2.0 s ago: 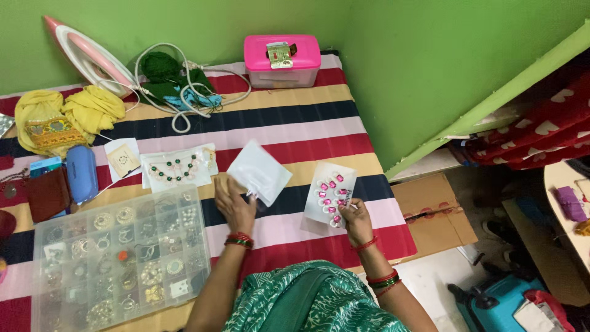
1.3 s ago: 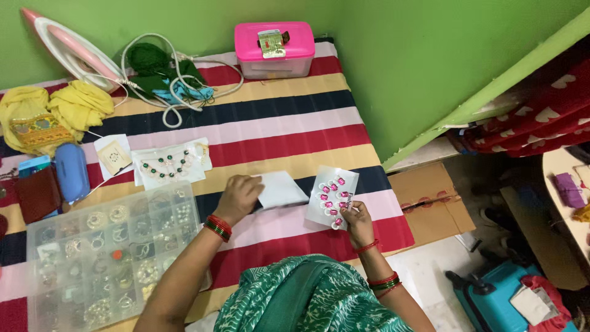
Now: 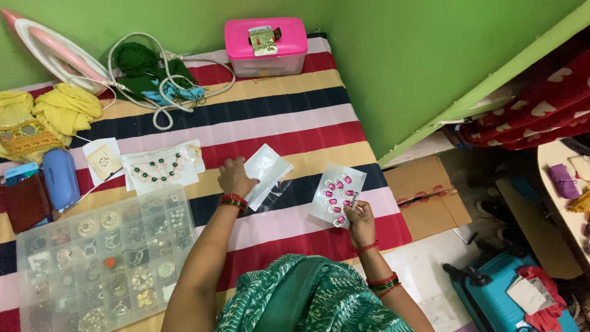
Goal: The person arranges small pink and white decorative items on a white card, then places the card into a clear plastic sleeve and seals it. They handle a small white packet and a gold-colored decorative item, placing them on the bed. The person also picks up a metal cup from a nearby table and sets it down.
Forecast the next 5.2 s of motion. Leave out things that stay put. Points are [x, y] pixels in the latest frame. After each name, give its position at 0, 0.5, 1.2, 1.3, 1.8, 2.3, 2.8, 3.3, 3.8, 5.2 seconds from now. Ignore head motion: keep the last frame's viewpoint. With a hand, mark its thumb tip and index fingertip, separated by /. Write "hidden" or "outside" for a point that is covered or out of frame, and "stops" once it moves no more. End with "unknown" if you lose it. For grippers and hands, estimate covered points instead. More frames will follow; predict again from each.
white card with pink jewelry set: [337, 196] [332, 195] [327, 196] [322, 199] [313, 204] [312, 204] [315, 203] [318, 197] [318, 197] [298, 204]
clear plastic sleeve with white backing: [265, 176] [251, 168] [246, 169] [246, 170] [246, 173] [245, 173] [244, 172] [247, 175] [253, 172] [260, 174]
left hand: [257, 182]/[242, 162] [256, 174]/[258, 170] [272, 189]/[268, 176] [269, 195]/[267, 180] [268, 192]/[265, 178] [269, 191]/[267, 189] [263, 190]/[261, 187] [256, 184]/[255, 184] [265, 189]/[263, 181] [269, 192]/[274, 181]
right hand: [348, 208]/[353, 203] [343, 207]/[348, 203] [338, 208]/[342, 204] [333, 209]/[338, 204] [325, 213]/[328, 208] [325, 214]/[328, 210] [325, 199]/[334, 190] [270, 207]/[260, 197] [264, 212]/[258, 192] [314, 197]/[312, 194]

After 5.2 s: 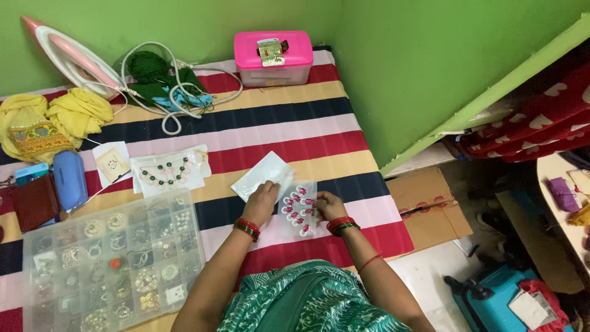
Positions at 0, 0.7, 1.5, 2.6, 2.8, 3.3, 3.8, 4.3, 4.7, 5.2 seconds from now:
white card with pink jewelry set: [300, 208] [296, 196] [294, 192] [296, 189] [295, 189] [295, 215] [290, 225] [290, 227] [287, 226] [288, 222]
clear plastic sleeve with white backing: [264, 178] [264, 183] [271, 181] [283, 180] [286, 182] [291, 217] [290, 225] [290, 227] [287, 227] [288, 222]
left hand: [272, 195]/[277, 185] [276, 204]/[282, 191] [285, 203]/[288, 194] [253, 183]/[258, 179] [262, 192]/[270, 187] [279, 180]/[278, 172] [283, 212]/[283, 209] [279, 212]/[278, 211] [284, 210]/[280, 210] [281, 208]/[279, 211]
right hand: [315, 202]/[314, 199] [313, 195]/[312, 192] [302, 201]/[307, 196] [310, 192]/[313, 188] [309, 192]/[313, 188] [306, 202]/[305, 198] [299, 210]/[296, 207] [299, 214]/[297, 211] [299, 217]/[297, 214] [305, 214]/[306, 213]

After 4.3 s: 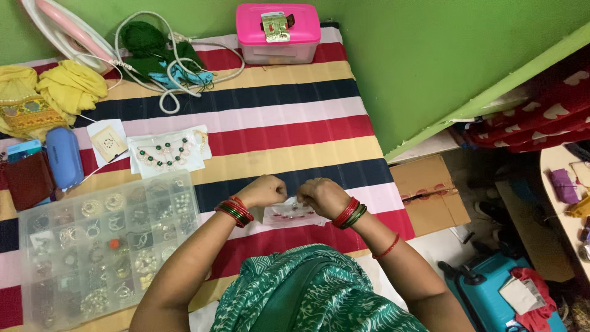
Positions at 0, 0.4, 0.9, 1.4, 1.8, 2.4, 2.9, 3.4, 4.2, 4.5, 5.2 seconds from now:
white card with pink jewelry set: [294, 214] [291, 213] [292, 209] [295, 214] [289, 213] [300, 200] [322, 205] [324, 210] [321, 203] [318, 200] [310, 204]
clear plastic sleeve with white backing: [294, 214] [291, 213] [292, 208] [295, 212] [288, 212] [300, 197] [322, 202] [323, 207] [321, 200] [318, 198] [307, 202]
left hand: [283, 198]/[281, 197] [288, 196]/[284, 196] [285, 194]/[283, 197] [286, 196]/[284, 199] [288, 196]/[287, 197] [291, 183]/[292, 186] [309, 189]/[307, 192] [304, 193]/[304, 194] [300, 185]/[302, 189] [300, 189]/[301, 192] [303, 190]/[303, 193]
right hand: [305, 201]/[303, 199] [304, 205]/[302, 202] [311, 202]/[312, 201] [312, 202]/[313, 200] [303, 208]/[301, 205] [333, 193]/[335, 185] [342, 183]/[329, 177] [342, 188]/[333, 177] [343, 189]/[337, 177] [338, 190]/[332, 185] [326, 202]/[319, 195]

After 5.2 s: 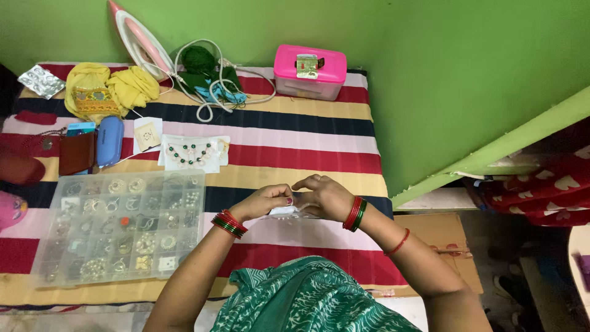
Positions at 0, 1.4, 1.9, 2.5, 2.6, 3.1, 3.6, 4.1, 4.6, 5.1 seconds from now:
white card with pink jewelry set: [291, 213] [307, 211] [297, 209] [300, 212] [299, 213] [291, 215] [294, 221] [287, 210] [241, 176] [199, 140]
clear plastic sleeve with white backing: [289, 211] [305, 208] [297, 206] [300, 209] [299, 210] [291, 213] [294, 219] [287, 210] [241, 176] [199, 140]
left hand: [290, 201]/[289, 204] [286, 212]/[290, 204] [274, 199]/[277, 197] [277, 209]/[272, 209] [276, 208]/[270, 204] [273, 207]/[277, 203] [285, 221]/[284, 215] [259, 195]/[259, 196] [180, 188]/[179, 188] [154, 191]/[155, 187]
right hand: [304, 212]/[299, 204] [313, 187]/[313, 185] [322, 189]/[321, 191] [324, 204]/[324, 200] [325, 206]/[327, 199] [302, 226]/[305, 207] [308, 224]/[308, 217] [315, 200]/[314, 198] [274, 169]/[272, 166] [225, 133]/[225, 130]

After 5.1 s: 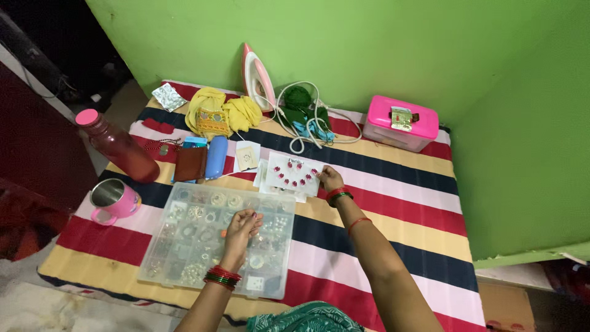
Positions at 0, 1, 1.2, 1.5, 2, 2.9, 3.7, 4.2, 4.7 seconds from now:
left hand: [253, 216]/[253, 212] [321, 248]/[319, 243] [341, 280]/[330, 255] [360, 329]/[352, 289] outside/[358, 289] outside/[376, 317] outside/[375, 323] outside outside
right hand: [315, 171]/[316, 168] [367, 247]/[356, 236] [383, 267]/[372, 257] [416, 305]/[403, 292] outside outside outside outside outside

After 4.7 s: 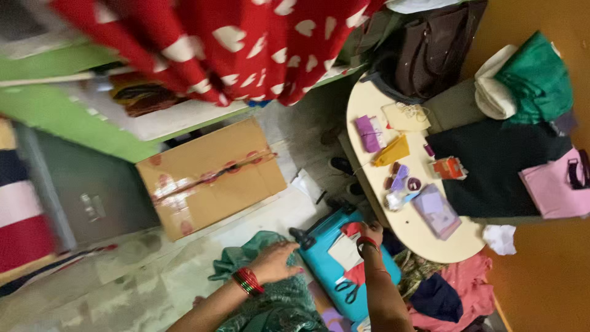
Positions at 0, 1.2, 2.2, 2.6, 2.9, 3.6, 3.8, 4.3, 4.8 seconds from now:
small round container with gold jewelry: [394, 201] [388, 217] outside outside outside outside outside outside outside
clear round lid: [394, 200] [388, 214] outside outside outside outside outside outside outside
small white packet: [394, 200] [389, 215] outside outside outside outside outside outside outside
left hand: [299, 271]/[296, 244] [308, 256]/[302, 238] outside outside outside outside outside outside outside
right hand: [360, 210]/[375, 212] [376, 208]/[408, 216] outside outside outside outside outside outside outside

